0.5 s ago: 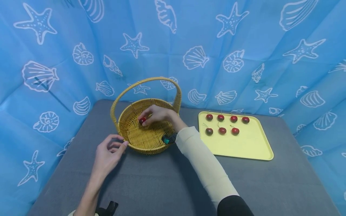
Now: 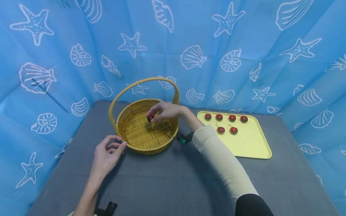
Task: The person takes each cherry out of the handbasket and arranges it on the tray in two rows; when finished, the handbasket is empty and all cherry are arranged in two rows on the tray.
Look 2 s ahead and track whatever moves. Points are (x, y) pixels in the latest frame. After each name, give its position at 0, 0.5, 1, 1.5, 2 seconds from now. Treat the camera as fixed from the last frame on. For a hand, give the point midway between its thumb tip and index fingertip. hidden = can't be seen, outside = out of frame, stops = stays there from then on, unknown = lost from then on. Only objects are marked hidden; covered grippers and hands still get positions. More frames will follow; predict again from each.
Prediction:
red cherry: (150, 118) (167, 120) (203, 119) (229, 125) (245, 129)
right hand: (152, 119) (170, 122) (203, 121) (230, 127) (246, 131)

